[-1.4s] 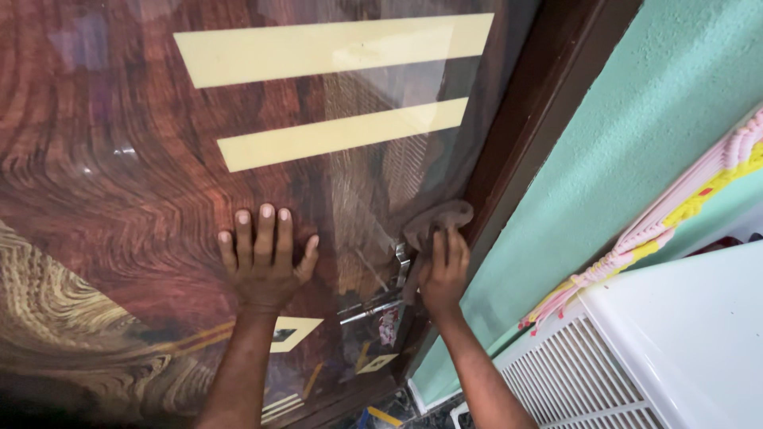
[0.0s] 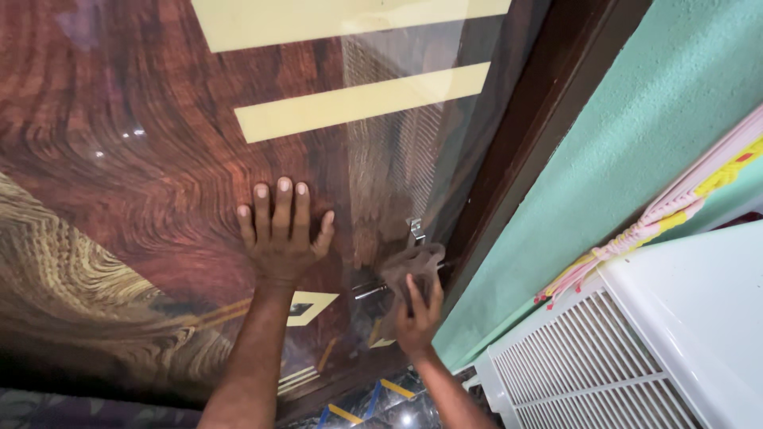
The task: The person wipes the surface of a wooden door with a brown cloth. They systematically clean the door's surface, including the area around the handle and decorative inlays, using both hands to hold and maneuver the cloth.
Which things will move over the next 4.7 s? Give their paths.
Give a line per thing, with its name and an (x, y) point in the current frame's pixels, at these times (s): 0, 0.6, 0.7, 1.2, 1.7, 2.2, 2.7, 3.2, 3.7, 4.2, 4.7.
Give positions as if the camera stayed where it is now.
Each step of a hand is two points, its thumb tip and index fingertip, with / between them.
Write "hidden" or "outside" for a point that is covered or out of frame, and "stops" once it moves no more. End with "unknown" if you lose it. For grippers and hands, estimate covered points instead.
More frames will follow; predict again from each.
brown cloth: (412, 272) (380, 258) (379, 263) (285, 255) (362, 266) (426, 259) (419, 261) (331, 304) (313, 247) (291, 263) (257, 296)
left hand: (328, 211)/(302, 184) (310, 227)/(294, 194) (309, 246)/(297, 213) (236, 311)/(218, 297) (264, 310)/(256, 293) (286, 308)/(278, 290) (307, 315)/(293, 291) (292, 344)/(276, 322) (229, 411)/(213, 395) (252, 411)/(240, 392) (265, 350)/(227, 331)
right hand: (405, 293)/(410, 274) (364, 280)/(384, 250) (361, 283)/(384, 255) (238, 279)/(252, 250) (337, 264)/(361, 253) (431, 250)/(453, 242) (388, 273)/(424, 249) (309, 320)/(349, 284) (299, 290)/(290, 276) (299, 295)/(294, 287) (274, 335)/(250, 326)

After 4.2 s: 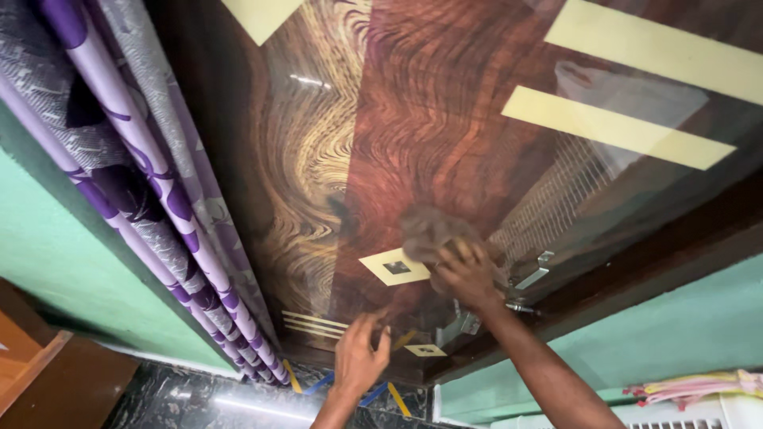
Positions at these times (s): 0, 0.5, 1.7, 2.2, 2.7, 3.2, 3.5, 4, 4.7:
brown cloth: (446, 244) (405, 254) (422, 229) (294, 202) (278, 161) (283, 254) (301, 253) (338, 202) (328, 261)
left hand: (385, 330)/(383, 311) (417, 293)/(401, 263) (445, 219)/(413, 205) (279, 174)/(237, 166) (303, 144)/(264, 119) (252, 226)/(228, 226) (254, 234)/(234, 237) (361, 193)/(326, 178) (300, 241)/(279, 243)
right hand: (439, 271)/(438, 264) (400, 290)/(389, 272) (477, 220)/(472, 219) (468, 222)/(467, 212) (441, 222)/(446, 219) (382, 202)/(380, 204) (381, 202)/(381, 202) (420, 209)/(424, 206) (445, 225)/(449, 218)

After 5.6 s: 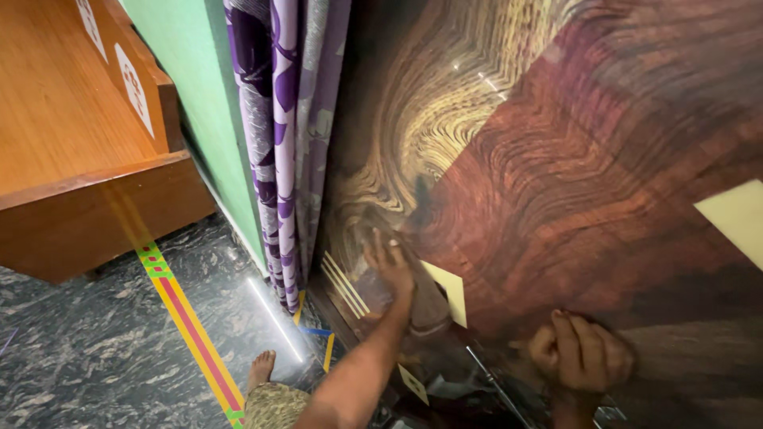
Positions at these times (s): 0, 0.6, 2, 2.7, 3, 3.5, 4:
brown cloth: (408, 280) (510, 313) (529, 339) (688, 263) (480, 256) (501, 272) (498, 207)
left hand: (395, 244)/(376, 229) (513, 297)/(490, 263) (461, 239)/(449, 182) (433, 235)/(437, 171) (415, 228)/(407, 159) (399, 215)/(395, 153) (404, 214)/(389, 141)
right hand: (562, 323)/(557, 312) (565, 331)/(576, 322) (485, 322)/(508, 299) (637, 255)/(717, 239) (451, 248)/(453, 220) (476, 272)/(467, 239) (459, 211)/(463, 160)

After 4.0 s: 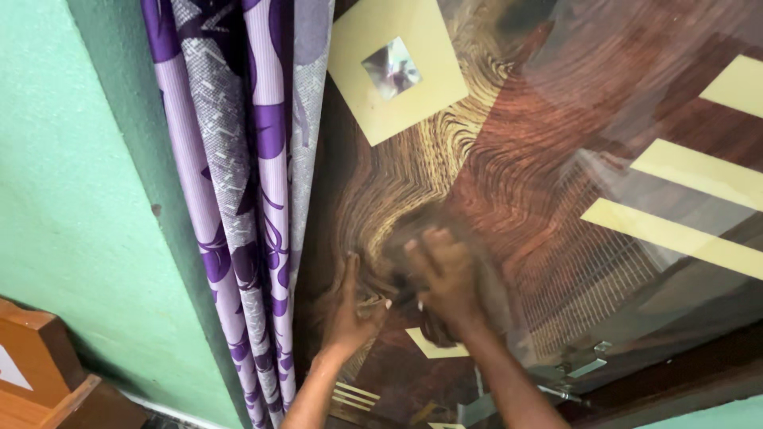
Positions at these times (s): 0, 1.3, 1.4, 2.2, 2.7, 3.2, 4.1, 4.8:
brown cloth: (451, 268) (416, 276) (415, 274) (344, 230) (366, 68) (497, 53) (486, 17) (463, 20)
purple patterned curtain: (244, 209) (225, 147) (213, 141) (236, 128) (250, 116) (237, 12) stops
left hand: (385, 305)/(346, 252) (307, 195)/(298, 157) (291, 187)/(272, 145) (246, 192)/(246, 160) (270, 187)/(255, 148) (361, 57)/outside (374, 16)/outside (388, 34)/outside
right hand: (422, 280)/(412, 246) (386, 283)/(365, 257) (392, 273)/(371, 247) (314, 228)/(285, 200) (327, 59)/outside (504, 26)/outside outside outside

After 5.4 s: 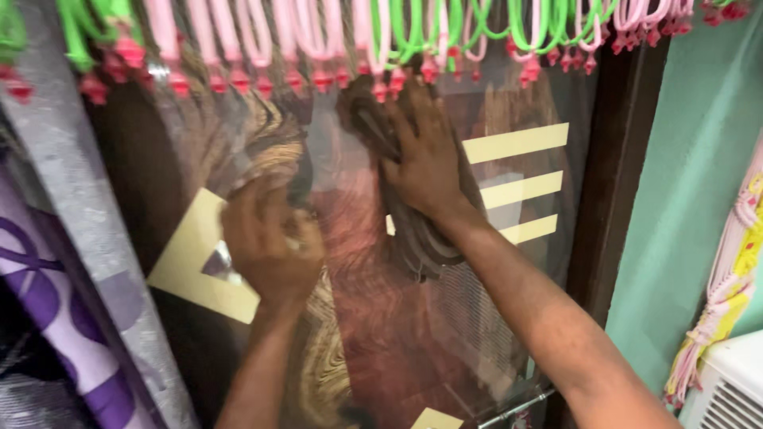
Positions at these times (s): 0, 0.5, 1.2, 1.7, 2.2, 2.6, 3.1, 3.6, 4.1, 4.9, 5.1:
brown cloth: (415, 173) (541, 157) (509, 143) (567, 129) (557, 146) (546, 153) (570, 159) (495, 173) (572, 177) (591, 159) (582, 195)
left hand: (298, 214)/(280, 188) (455, 162)/(433, 119) (450, 160)/(434, 125) (439, 161)/(428, 121) (445, 165)/(435, 128) (446, 171)/(444, 137) (452, 174)/(447, 139) (436, 178)/(428, 144) (440, 173)/(433, 154) stops
right hand: (379, 153)/(383, 90) (510, 113)/(546, 65) (452, 129)/(456, 70) (526, 87)/(550, 29) (500, 123)/(538, 65) (512, 148)/(522, 90) (532, 126)/(571, 77) (460, 167)/(460, 115) (538, 149)/(582, 105) (566, 125)/(606, 80) (550, 169)/(593, 125)

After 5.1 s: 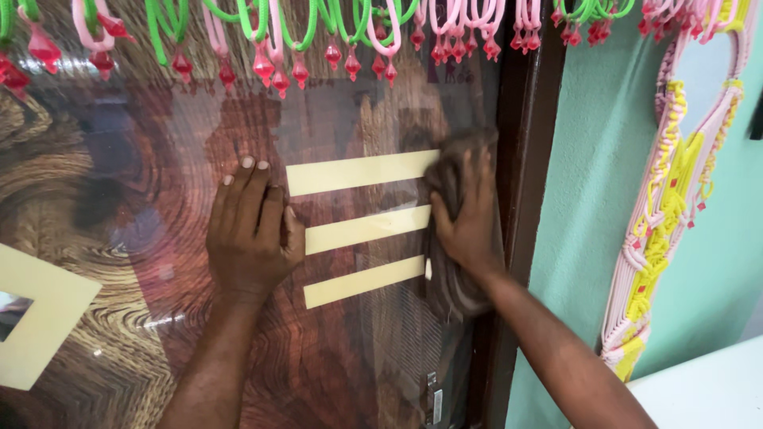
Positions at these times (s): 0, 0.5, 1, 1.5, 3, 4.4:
brown cloth: (463, 224) (446, 260) (418, 219) (383, 250) (446, 286) (517, 245)
left hand: (285, 206)/(277, 187) (284, 208)/(276, 186) (282, 209)/(272, 187) (291, 220)/(268, 181) (328, 260)/(318, 240) (394, 213)/(388, 200)
right hand: (433, 195)/(468, 150) (426, 256)/(425, 207) (376, 211)/(387, 156) (355, 256)/(313, 220) (448, 283)/(407, 246) (481, 236)/(466, 207)

